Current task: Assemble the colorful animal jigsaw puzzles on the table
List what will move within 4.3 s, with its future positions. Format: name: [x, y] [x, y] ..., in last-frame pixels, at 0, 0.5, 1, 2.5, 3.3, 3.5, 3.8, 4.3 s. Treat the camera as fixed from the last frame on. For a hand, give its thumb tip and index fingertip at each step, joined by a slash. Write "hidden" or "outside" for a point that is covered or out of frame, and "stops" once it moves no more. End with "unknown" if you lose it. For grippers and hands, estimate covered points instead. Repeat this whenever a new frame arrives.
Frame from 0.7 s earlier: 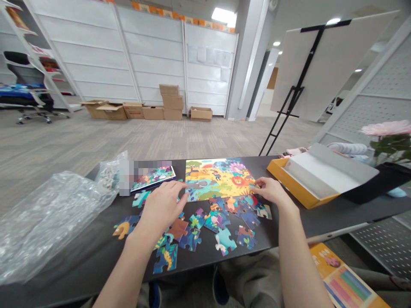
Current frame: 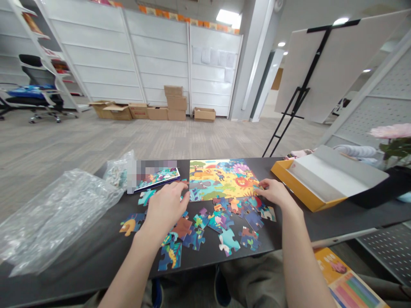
orange animal puzzle piece: [234, 204] [234, 204] [234, 204] [236, 204] [236, 206] [234, 198] [216, 196] [213, 201]
left hand: [186, 192]/[187, 190] [188, 196]/[189, 194] [188, 198]/[188, 197] [198, 210]/[199, 207] [203, 209]/[202, 206] [204, 208]/[204, 205] [209, 209]/[210, 195] [205, 210]/[211, 194]
right hand: [256, 190]/[259, 186] [256, 190]/[259, 187] [256, 189]/[259, 187] [238, 212]/[238, 203] [239, 205]/[243, 204] [235, 198]/[240, 197] [219, 194]/[224, 193] [215, 195]/[217, 198]

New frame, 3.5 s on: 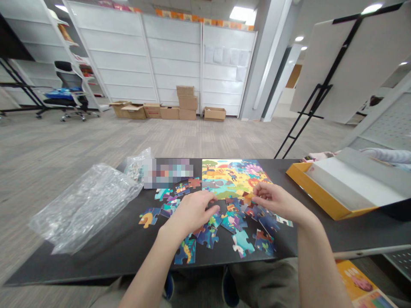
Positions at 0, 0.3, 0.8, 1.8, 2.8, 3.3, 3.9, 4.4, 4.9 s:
orange animal puzzle piece: [248, 199] [230, 195] [226, 201] [203, 195] [210, 205] stops
dark blue and purple puzzle piece: [234, 221] [234, 221] [234, 221] [234, 221] [234, 218] [237, 212] [240, 208] [263, 182] [251, 190]
left hand: [218, 207]/[217, 204] [223, 209]/[224, 194] [218, 209]/[224, 194] [201, 192]/[202, 190] [206, 202]/[208, 201] stops
right hand: [250, 199]/[255, 199] [234, 194]/[239, 194] [230, 194]/[231, 198] [233, 216]/[238, 211] [235, 226]/[232, 215] [236, 223]/[234, 211] [241, 219]/[236, 210] [262, 189]/[259, 182] [252, 198]/[244, 189]

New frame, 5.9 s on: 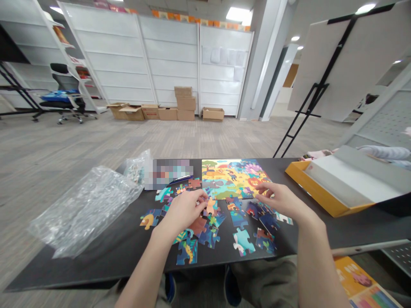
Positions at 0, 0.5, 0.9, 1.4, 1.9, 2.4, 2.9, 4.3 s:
orange animal puzzle piece: [211, 206] [217, 203] [218, 213] [216, 215] stops
light turquoise puzzle piece: [243, 242] [243, 242] [243, 242] [244, 239] [236, 233] [237, 208] [254, 173] [256, 180]
left hand: [205, 203]/[207, 203] [212, 200]/[213, 199] [221, 213]/[218, 213] [248, 252]/[236, 236] [239, 244]/[228, 234] [234, 216]/[230, 203] [219, 210]/[217, 196] [228, 215]/[226, 209]
right hand: [256, 195]/[255, 194] [245, 198]/[244, 198] [242, 201]/[242, 201] [249, 192]/[249, 196] [251, 194]/[252, 199] [238, 210]/[242, 209] [251, 176]/[253, 172] [255, 181]/[253, 179]

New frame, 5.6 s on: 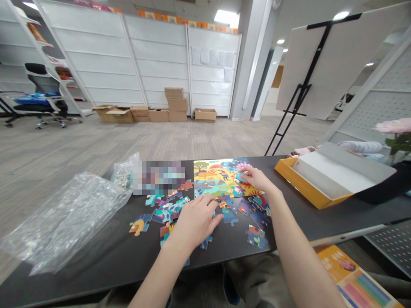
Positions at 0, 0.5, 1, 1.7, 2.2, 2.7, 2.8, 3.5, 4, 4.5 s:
light turquoise puzzle piece: [241, 175] [240, 176] [240, 178] [239, 179] [239, 178] [226, 182] [217, 191] [213, 190] stops
teal puzzle piece with white markings: [183, 206] [183, 206] [183, 204] [187, 202] [198, 199] [199, 201] [201, 200] [202, 200] [202, 200] [202, 194]
left hand: [219, 215]/[217, 208] [183, 190]/[183, 190] [185, 204]/[184, 197] [191, 205]/[192, 195] [203, 205]/[205, 188] [205, 204]/[208, 186] [206, 204]/[209, 186] [208, 203]/[211, 187] [209, 202]/[212, 188] [203, 194]/[201, 182]
right hand: [242, 177]/[240, 174] [242, 177]/[240, 175] [241, 178]/[239, 177] [238, 182]/[239, 178] [238, 181]/[241, 176] [224, 185]/[226, 186] [216, 192]/[220, 191] [207, 194]/[213, 190] [206, 197]/[208, 193] [207, 196]/[210, 190]

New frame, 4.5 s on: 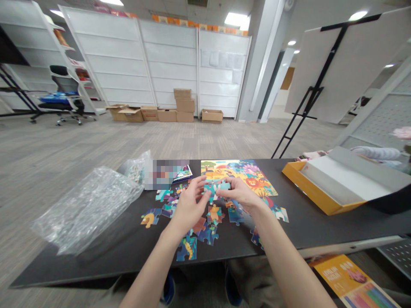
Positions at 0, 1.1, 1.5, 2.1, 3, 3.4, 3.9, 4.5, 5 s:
light turquoise puzzle piece: [223, 187] [249, 174] [248, 176] [248, 179] [244, 182] [244, 182] [247, 182] [248, 183] [251, 181]
teal puzzle piece with white markings: [211, 192] [243, 180] [242, 185] [242, 189] [241, 191] [242, 190] [243, 190] hidden hidden
left hand: [211, 192]/[209, 181] [211, 191]/[208, 182] [214, 192]/[210, 182] [212, 195]/[210, 183] [213, 196]/[213, 188] [211, 196]/[213, 191] [216, 198]/[218, 193] [250, 206]/[247, 191] [240, 199]/[245, 193]
right hand: [215, 194]/[217, 188] [243, 174]/[244, 173] [242, 180]/[245, 176] [244, 183]/[244, 179] [240, 188]/[241, 181] [240, 188]/[242, 180] [246, 184]/[246, 177] [248, 189]/[248, 180] [249, 188]/[252, 178]

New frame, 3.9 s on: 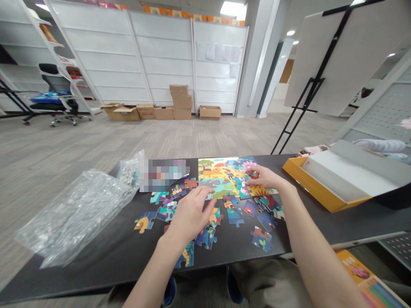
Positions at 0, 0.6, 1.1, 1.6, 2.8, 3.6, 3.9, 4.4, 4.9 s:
left hand: [213, 199]/[215, 194] [250, 206]/[247, 190] [239, 199]/[244, 192] [239, 198]/[245, 192] [238, 199]/[240, 197] [238, 196]/[235, 195] [237, 195]/[234, 194] stops

